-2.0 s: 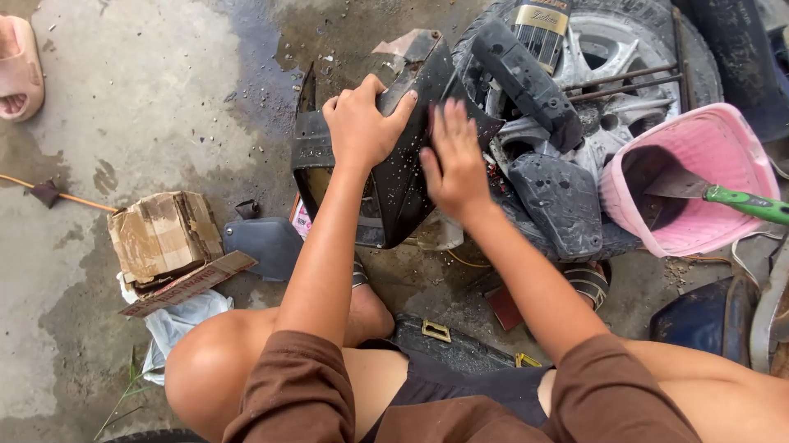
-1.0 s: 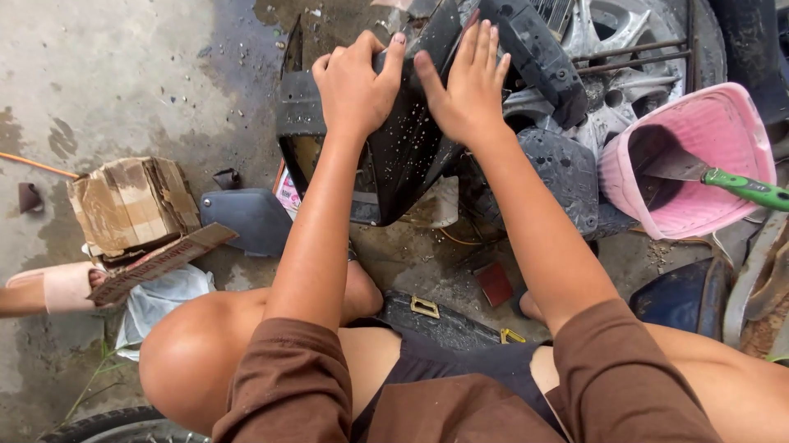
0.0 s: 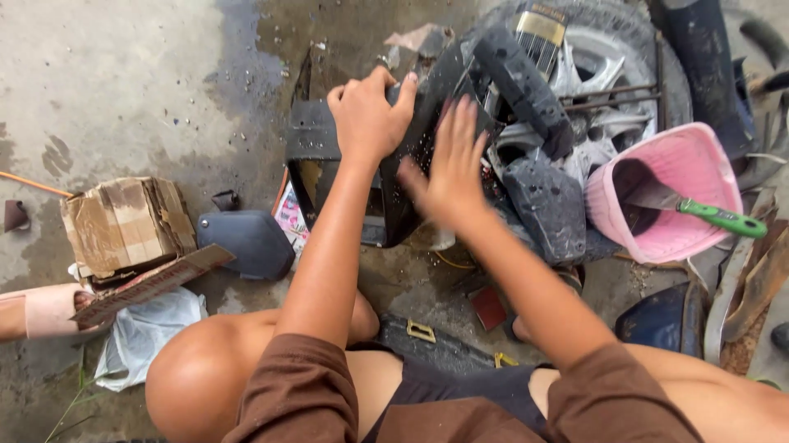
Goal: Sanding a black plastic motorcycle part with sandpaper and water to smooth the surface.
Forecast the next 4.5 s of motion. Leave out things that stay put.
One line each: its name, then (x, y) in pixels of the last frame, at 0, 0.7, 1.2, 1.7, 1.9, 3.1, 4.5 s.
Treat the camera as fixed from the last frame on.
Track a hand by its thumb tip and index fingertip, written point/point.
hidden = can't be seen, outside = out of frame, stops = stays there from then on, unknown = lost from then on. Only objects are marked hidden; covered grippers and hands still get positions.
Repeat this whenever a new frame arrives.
black plastic headlight housing: (387, 150) (394, 152) (395, 150) (400, 153) (410, 142) (408, 143) (370, 159)
dark red sandpaper piece: (449, 113) (472, 70) (463, 81) (463, 93) (465, 101) (488, 81) (455, 114)
left hand: (411, 80)/(391, 95) (412, 83)/(395, 102) (408, 75)/(393, 103) (411, 72)/(394, 107) (416, 69)/(401, 105) (412, 70)/(398, 100) (389, 84)/(380, 115)
right hand: (401, 164)/(450, 109) (428, 102)/(472, 65) (413, 106)/(457, 82) (417, 114)/(459, 95) (407, 150)/(454, 104) (439, 115)/(483, 81) (428, 145)/(456, 108)

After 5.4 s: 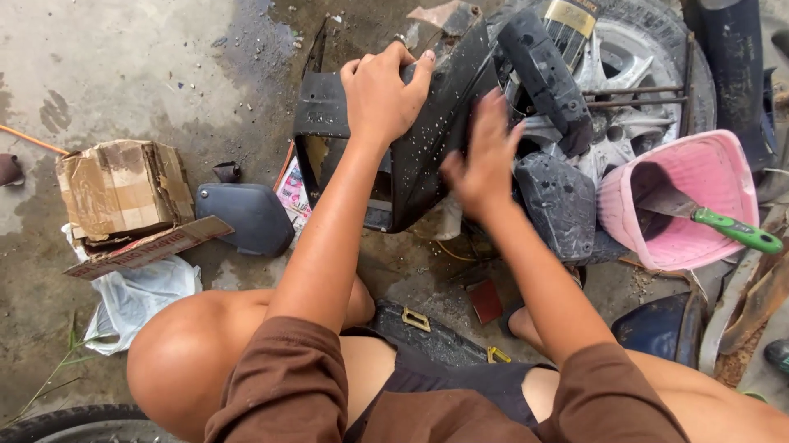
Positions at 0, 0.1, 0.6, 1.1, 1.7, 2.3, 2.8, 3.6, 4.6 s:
black plastic headlight housing: (397, 133) (401, 132) (411, 130) (423, 124) (439, 121) (435, 129) (435, 129) (431, 126) (438, 127)
dark red sandpaper piece: (483, 106) (514, 95) (514, 108) (518, 104) (484, 156) (416, 200) (419, 203) (496, 133) (485, 137)
left hand: (428, 57)/(409, 77) (428, 60)/(409, 78) (435, 62)/(413, 77) (442, 58)/(418, 77) (441, 64)/(424, 80) (433, 83)/(415, 90) (425, 82)/(404, 88) stops
right hand: (446, 152)/(483, 101) (488, 112)/(519, 87) (480, 128)/(519, 103) (490, 119)/(522, 96) (435, 184)/(491, 149) (367, 255)/(408, 200) (389, 235)/(446, 185) (429, 185)/(472, 143) (438, 167)/(485, 135)

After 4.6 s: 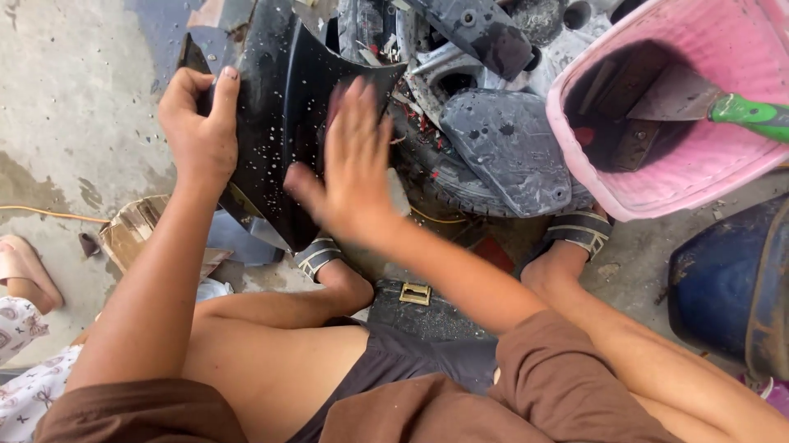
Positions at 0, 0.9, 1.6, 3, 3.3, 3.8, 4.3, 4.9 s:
black plastic headlight housing: (286, 117) (271, 130) (273, 131) (58, 190) (30, 210) (27, 219) (64, 207) (108, 175)
dark red sandpaper piece: (339, 103) (378, 68) (319, 186) (300, 118) (336, 34) (344, 31) (362, 18) (466, 94)
left hand: (227, 76)/(221, 97) (224, 84)/(221, 108) (250, 76)/(237, 80) (211, 72)/(199, 73) (197, 76)/(190, 80) (204, 71)/(191, 68) (251, 85)/(200, 61) (171, 121)/(126, 101)
right hand: (292, 170)/(344, 97) (337, 117)/(383, 54) (294, 272)/(311, 192) (271, 182)/(295, 115) (326, 79)/(339, 20) (336, 79)/(344, 19) (345, 55)/(367, 2) (466, 87)/(474, 75)

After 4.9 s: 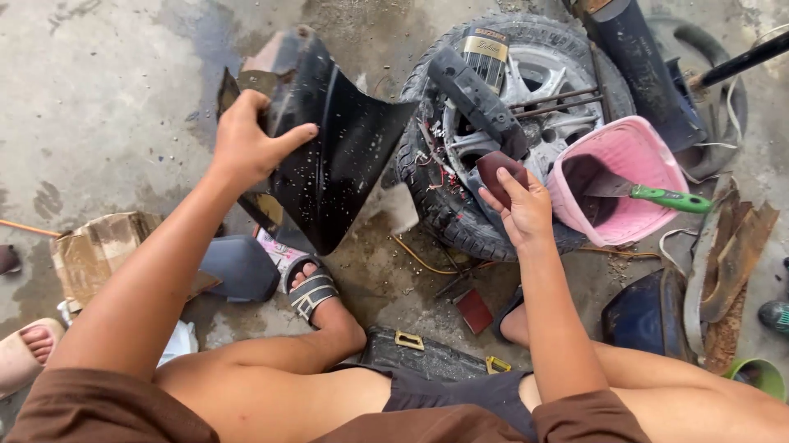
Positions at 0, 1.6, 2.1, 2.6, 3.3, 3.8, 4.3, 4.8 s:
black plastic headlight housing: (314, 141) (252, 103) (268, 94) (254, 78) (296, 81) (290, 74) stops
dark red sandpaper piece: (499, 175) (587, 220) hidden hidden hidden hidden hidden hidden
dark red sandpaper piece: (473, 310) (473, 310) (473, 310) (469, 327) (449, 312) (498, 275) (586, 207) (553, 183)
left hand: (312, 133)/(271, 112) (262, 67)/(256, 50) (279, 55)/(260, 59) (290, 56)/(266, 3) (356, 88)/(352, 68) (543, 182)/(554, 163) (578, 185)/(582, 169) (568, 196)/(574, 181)
right hand: (502, 170)/(505, 166) (588, 232)/(582, 223) (537, 267)/(526, 265) (471, 319)/(474, 308) (456, 313)/(455, 303) (443, 302)/(441, 300) (610, 203)/(593, 186) (545, 194)/(547, 187)

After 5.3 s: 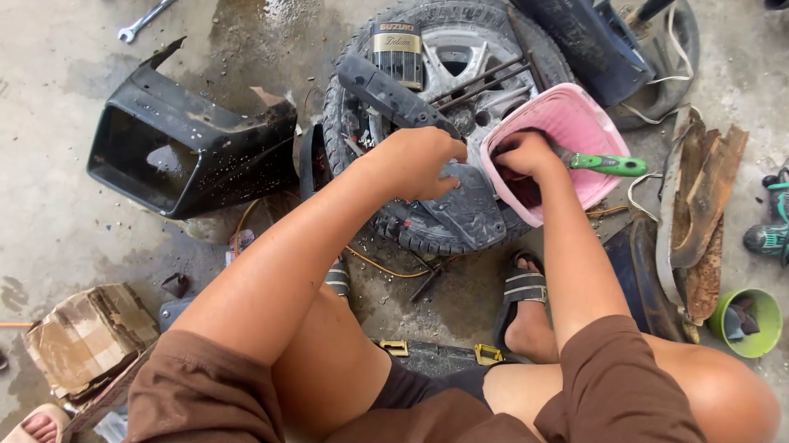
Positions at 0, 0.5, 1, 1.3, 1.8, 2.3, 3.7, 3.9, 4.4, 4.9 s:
dark red sandpaper piece: (508, 154) (507, 142) hidden hidden hidden (474, 65) hidden hidden hidden hidden
dusty gray plastic side cover: (461, 207) (461, 207) (461, 207) (467, 203) (467, 205) (452, 108) (486, 42) (469, 95) (538, 73) (539, 67)
left hand: (449, 185)/(455, 166) (442, 168)/(445, 148) (416, 179)/(411, 169) (444, 186)/(430, 158) (447, 200)/(425, 170) (435, 69)/(420, 57) (426, 1)/outside outside (423, 6)/outside (401, 8)/outside
right hand: (497, 161)/(503, 154) (495, 146)/(502, 140) (498, 155)/(493, 144) (496, 157)/(487, 144) (496, 156)/(489, 147) (495, 88)/(481, 39) (464, 28)/outside (449, 36)/outside (514, 42)/outside (479, 57)/outside

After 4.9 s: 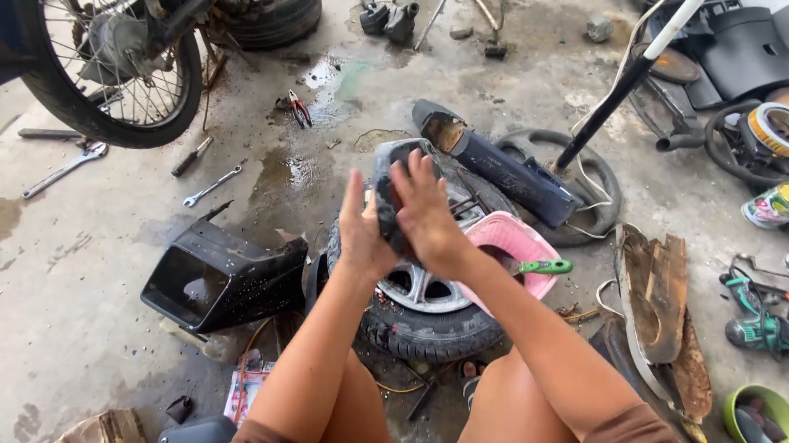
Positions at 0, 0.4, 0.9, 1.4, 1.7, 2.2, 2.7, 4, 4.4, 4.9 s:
dusty gray plastic side cover: (397, 191) (379, 201) (385, 196) (408, 203) (404, 205) (417, 227) (410, 207) (404, 223) (396, 217) (405, 235)
left hand: (355, 176)/(408, 163) (343, 191)/(395, 171) (355, 171)/(406, 164) (375, 185)/(424, 174) (376, 190)/(421, 178) (377, 196)/(434, 194) (355, 186)/(421, 186) (332, 181)/(401, 176) (325, 183)/(388, 181) (337, 184)/(412, 183)
right hand: (406, 196)/(396, 155) (402, 193)/(393, 153) (397, 201)/(384, 163) (422, 185)/(412, 147) (420, 204)/(407, 159) (429, 184)/(411, 145) (401, 218)/(380, 165) (399, 217)/(380, 165) (390, 259)/(369, 190) (405, 210)/(385, 163)

